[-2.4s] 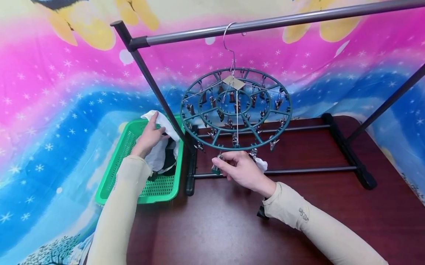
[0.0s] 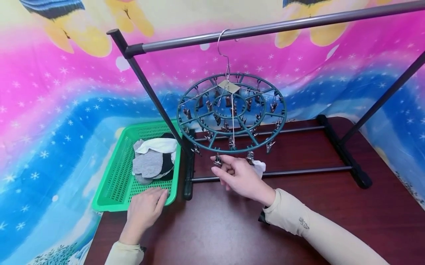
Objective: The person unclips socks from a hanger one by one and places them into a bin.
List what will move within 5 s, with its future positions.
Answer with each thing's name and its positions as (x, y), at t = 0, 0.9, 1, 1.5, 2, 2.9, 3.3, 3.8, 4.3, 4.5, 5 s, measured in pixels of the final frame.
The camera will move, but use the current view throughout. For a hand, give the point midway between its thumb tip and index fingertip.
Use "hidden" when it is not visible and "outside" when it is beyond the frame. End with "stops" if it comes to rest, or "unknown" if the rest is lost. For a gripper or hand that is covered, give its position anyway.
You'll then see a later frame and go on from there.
white sock: (258, 168) (258, 168) (258, 168) (258, 168) (258, 168) (216, 194) (209, 200) (211, 203) (213, 203) (213, 204) (210, 215)
left hand: (168, 197) (163, 199) (163, 199) (163, 199) (178, 182) (218, 184) (212, 192) (214, 195) (215, 197) (216, 197) (216, 205)
right hand: (213, 167) (271, 122) (270, 126) (261, 139) (254, 146) (252, 143) (244, 171) (220, 167) (217, 167) (217, 165) (220, 162)

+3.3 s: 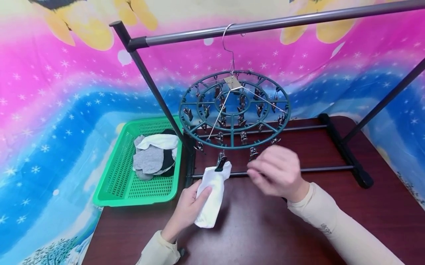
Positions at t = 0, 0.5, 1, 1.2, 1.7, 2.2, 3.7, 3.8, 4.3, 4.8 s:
white sock: (212, 197) (214, 199) (216, 199) (216, 200) (212, 211) (194, 193) (147, 145) (152, 149) (155, 156) (155, 154)
left hand: (214, 189) (216, 192) (217, 193) (218, 194) (218, 201) (192, 183) (145, 139) (151, 144) (160, 149) (146, 147)
right hand: (248, 167) (222, 163) (220, 164) (220, 162) (223, 159) stops

